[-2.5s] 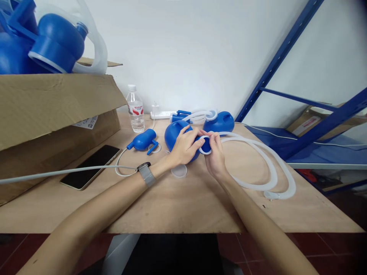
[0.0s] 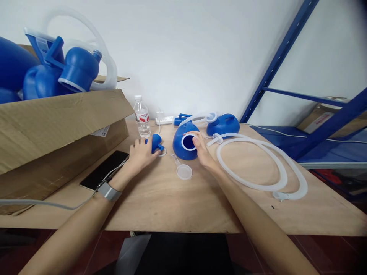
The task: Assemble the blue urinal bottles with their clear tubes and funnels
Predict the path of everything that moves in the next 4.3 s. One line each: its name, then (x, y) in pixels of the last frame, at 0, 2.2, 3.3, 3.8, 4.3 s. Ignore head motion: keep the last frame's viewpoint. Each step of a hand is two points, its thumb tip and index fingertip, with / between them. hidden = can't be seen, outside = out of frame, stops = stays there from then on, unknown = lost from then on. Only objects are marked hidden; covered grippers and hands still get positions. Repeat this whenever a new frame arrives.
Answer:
blue urinal bottle with white-rimmed mouth: (186, 142) (196, 130) stops
blue funnel cup with handle: (155, 143) (178, 166) hidden (190, 159) (189, 157)
white plastic ring: (162, 152) (165, 149) (186, 158) (187, 153) (186, 151)
left hand: (161, 147)/(154, 136) (167, 154)/(167, 146) (193, 186)/(186, 142) (190, 166)/(191, 135) (196, 171)/(199, 135)
right hand: (194, 136)/(185, 134) (177, 176)/(179, 151) unknown

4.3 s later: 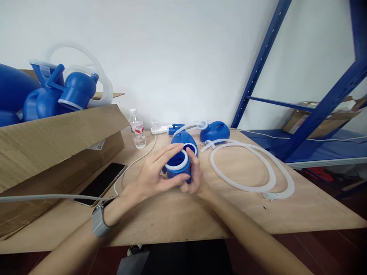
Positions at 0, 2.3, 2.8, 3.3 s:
blue funnel cup with handle: (178, 166) (181, 172) (183, 164) (204, 147)
white plastic ring: (177, 160) (183, 154) (184, 145) (212, 128)
left hand: (187, 178)/(187, 145) (197, 201)/(175, 153) (194, 192)/(173, 148) (185, 188)/(189, 173)

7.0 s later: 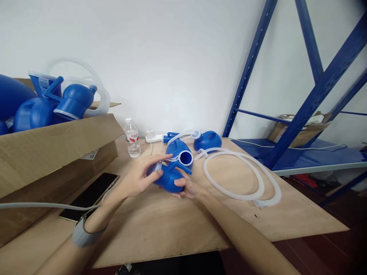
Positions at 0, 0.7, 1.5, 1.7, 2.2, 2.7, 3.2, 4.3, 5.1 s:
blue funnel cup with handle: (169, 177) (164, 183) (163, 181) (163, 179) (166, 181) (169, 182) (170, 183) (169, 182) (165, 170)
white plastic ring: (158, 170) (150, 183) (149, 183) (150, 181) (158, 184) (160, 186) (163, 188) (162, 186) (154, 161)
translucent round lid with tether: (156, 169) (148, 183) (146, 183) (147, 182) (155, 186) (157, 187) (160, 189) (158, 187) (153, 158)
left hand: (165, 168)/(173, 158) (166, 166)/(166, 168) (164, 162)/(159, 168) (164, 161)/(157, 166) (170, 164)/(165, 168) (171, 164)/(165, 169) (170, 167)/(167, 171) (171, 167)/(171, 172) (161, 171)/(161, 149)
right hand: (172, 183)/(163, 170) (168, 189)/(160, 176) (167, 174)/(161, 168) (168, 168)/(161, 170) (167, 166)/(162, 172) (168, 167)/(164, 169) (169, 167)/(168, 178) (172, 163)/(171, 178) (168, 165)/(164, 159)

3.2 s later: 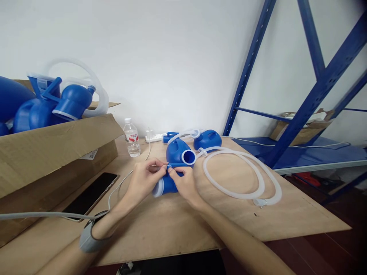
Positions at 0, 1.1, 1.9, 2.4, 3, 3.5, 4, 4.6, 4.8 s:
blue funnel cup with handle: (169, 182) (167, 181) (163, 169) (152, 150) (138, 146) (141, 149) (142, 150) (153, 163) (155, 167)
white plastic ring: (161, 187) (160, 185) (153, 160) (135, 147) (122, 152) (127, 156) (122, 154) (133, 165) (134, 168)
translucent round lid with tether: (158, 188) (157, 186) (151, 158) (134, 147) (121, 152) (125, 156) (120, 154) (131, 165) (132, 168)
long coiled clear tube: (241, 174) (241, 174) (241, 174) (241, 174) (241, 174) (227, 167) (218, 165) (220, 166) (221, 168)
left hand: (169, 166)/(166, 170) (169, 166)/(169, 172) (160, 170)/(159, 148) (145, 145)/(141, 142) (131, 146)/(123, 150) (132, 150)/(130, 150) (130, 145)/(128, 143) (151, 163)/(138, 145) (153, 169)/(138, 149)
right hand: (168, 166)/(167, 177) (171, 163)/(170, 177) (167, 164)/(163, 158) (196, 166)/(201, 147) (233, 193)/(229, 173) (234, 185)/(227, 178) (184, 156)/(183, 155) (185, 169)/(186, 172) (184, 173)/(187, 176)

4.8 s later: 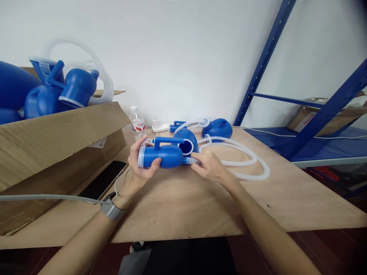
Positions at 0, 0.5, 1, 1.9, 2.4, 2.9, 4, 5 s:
blue funnel cup with handle: (163, 156) (163, 159) (161, 151) (162, 163) (156, 149) (156, 148) (158, 152) (157, 149)
white plastic ring: (142, 157) (139, 162) (140, 151) (136, 165) (135, 148) (135, 148) (137, 154) (136, 151)
translucent round lid with tether: (140, 157) (138, 162) (138, 151) (134, 165) (133, 148) (133, 148) (135, 154) (134, 151)
left hand: (161, 158)/(146, 137) (159, 164)/(143, 143) (154, 146)/(144, 132) (152, 163)/(138, 141) (146, 141)/(140, 132) (145, 140)/(138, 131) (148, 149)/(139, 136) (147, 145)/(138, 133)
right hand: (193, 163)/(197, 166) (192, 164)/(195, 170) (185, 159)/(184, 154) (182, 169)/(187, 170) (184, 158)/(181, 152) (193, 158)/(186, 155) (180, 160)/(180, 167) (181, 159)/(177, 159)

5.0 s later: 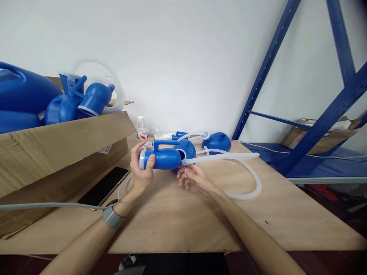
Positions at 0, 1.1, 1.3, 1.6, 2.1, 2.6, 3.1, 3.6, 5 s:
right hand: (184, 169)/(179, 169) (191, 166)/(192, 181) (188, 167)/(190, 182) (190, 165)/(185, 174) (186, 167)/(190, 180) (188, 168)/(186, 180) (187, 168)/(191, 181) (188, 168)/(192, 181) (187, 173)/(187, 175)

